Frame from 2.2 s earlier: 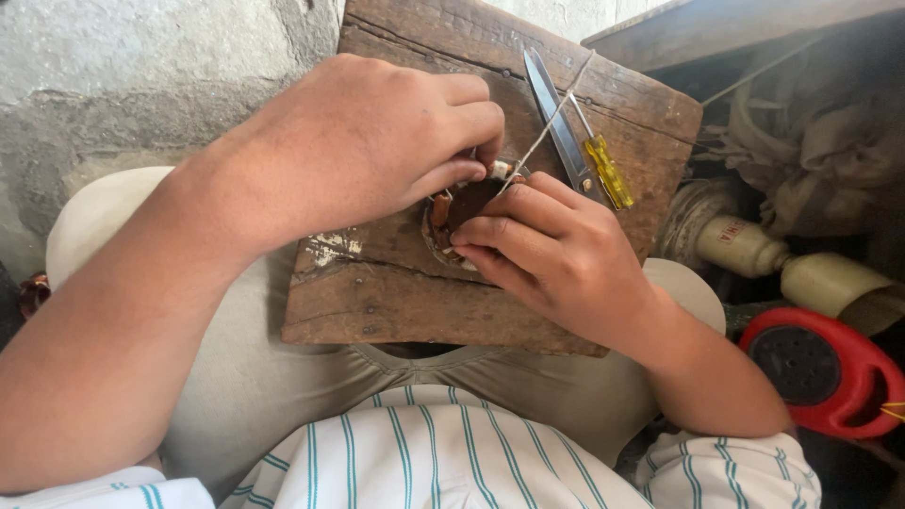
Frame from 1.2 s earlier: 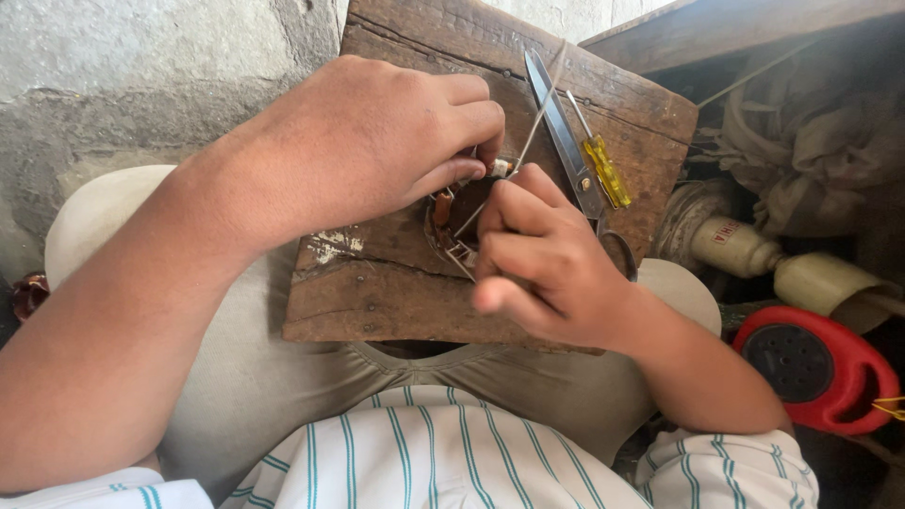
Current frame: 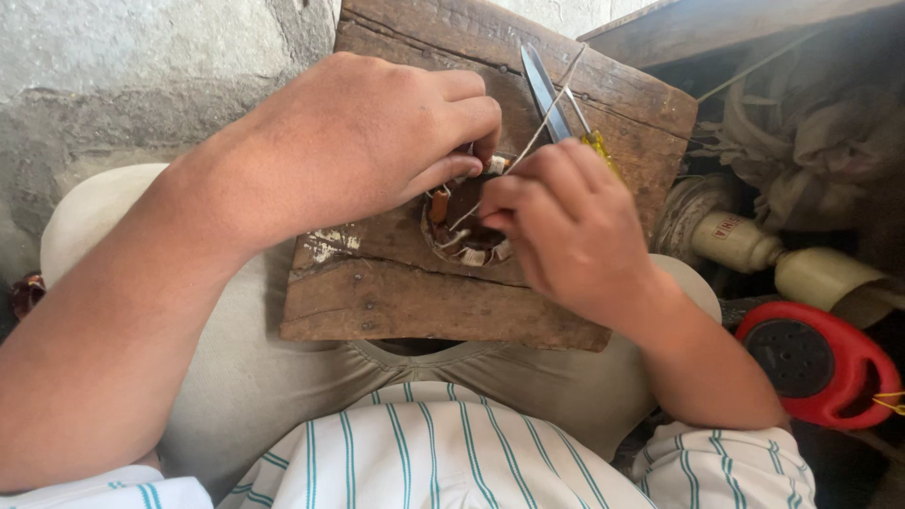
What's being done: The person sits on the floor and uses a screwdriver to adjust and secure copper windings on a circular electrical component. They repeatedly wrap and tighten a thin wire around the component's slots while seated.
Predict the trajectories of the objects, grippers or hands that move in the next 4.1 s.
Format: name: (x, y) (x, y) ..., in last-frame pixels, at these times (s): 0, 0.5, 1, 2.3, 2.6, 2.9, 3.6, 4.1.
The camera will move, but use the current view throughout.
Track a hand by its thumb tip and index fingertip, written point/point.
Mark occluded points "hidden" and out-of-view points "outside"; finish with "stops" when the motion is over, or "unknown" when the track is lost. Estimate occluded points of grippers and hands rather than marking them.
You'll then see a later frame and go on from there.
white string: (542, 127) (534, 125) (600, 104) (542, 138) (542, 138) (542, 138) (542, 138) (534, 136)
right hand: (477, 222)/(484, 203) (477, 322)/(501, 291) (774, 19)/outside (464, 269)/(468, 245) (460, 261)/(444, 230) (487, 251)/(470, 197) (497, 249)/(485, 192) (471, 340)/(500, 297)

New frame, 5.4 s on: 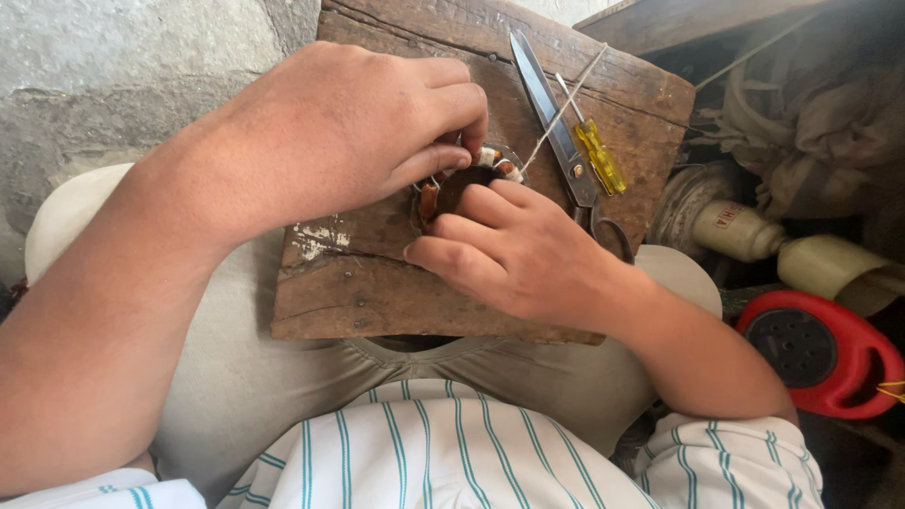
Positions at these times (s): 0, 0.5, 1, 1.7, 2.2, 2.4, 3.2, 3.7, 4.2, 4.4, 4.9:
white string: (546, 133) (537, 134) (538, 133) (539, 127) (530, 136) (529, 137) (531, 135) (530, 136) (531, 138) (552, 114) (550, 129)
left hand: (463, 159)/(452, 133) (461, 159)/(454, 133) (460, 157)/(449, 132) (462, 156)/(451, 130) (461, 157)/(450, 133) (461, 156)/(448, 134) (460, 156)/(450, 130) (462, 153)/(451, 127) (462, 156)/(451, 132) (463, 156)/(449, 128) (447, 272)/(449, 258)
right hand: (440, 268)/(420, 245) (442, 266)/(434, 231) (432, 270)/(410, 234) (453, 230)/(471, 202) (465, 260)/(475, 240) (467, 257)/(467, 240) (492, 217)/(495, 199) (453, 267)/(427, 241) (420, 270)/(412, 234) (483, 216)/(489, 184) (506, 266)/(514, 229)

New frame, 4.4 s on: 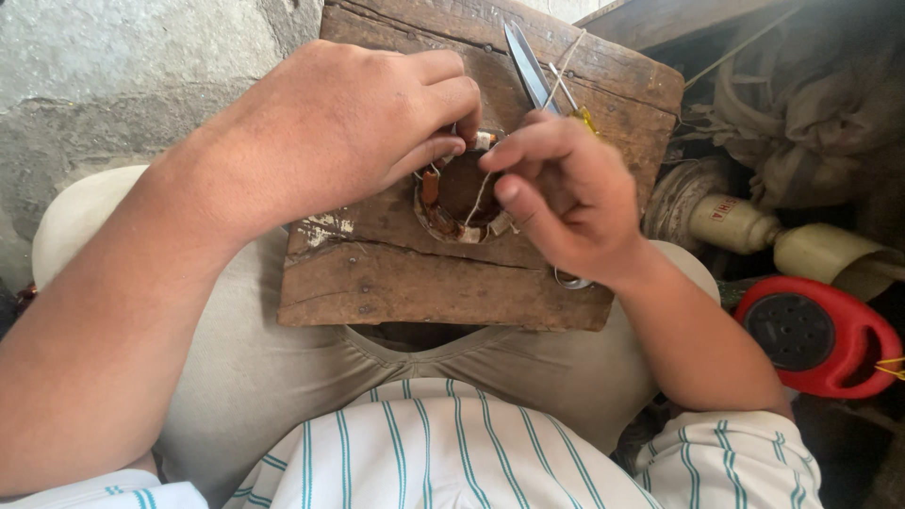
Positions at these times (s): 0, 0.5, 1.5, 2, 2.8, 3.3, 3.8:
white string: (546, 102) (544, 117) (568, 105) (567, 93) (566, 98) (568, 105) (573, 97)
left hand: (459, 144)/(446, 117) (447, 260)/(447, 245) (426, 238)/(423, 234) (439, 240)/(429, 242) (436, 242)/(420, 248) (460, 235)/(433, 247) (453, 239)/(445, 234)
right hand: (481, 203)/(485, 170) (504, 253)/(512, 216) (481, 222)/(477, 204) (481, 214)/(476, 206) (474, 214)/(472, 194) (477, 219)/(477, 203) (477, 211)/(482, 194)

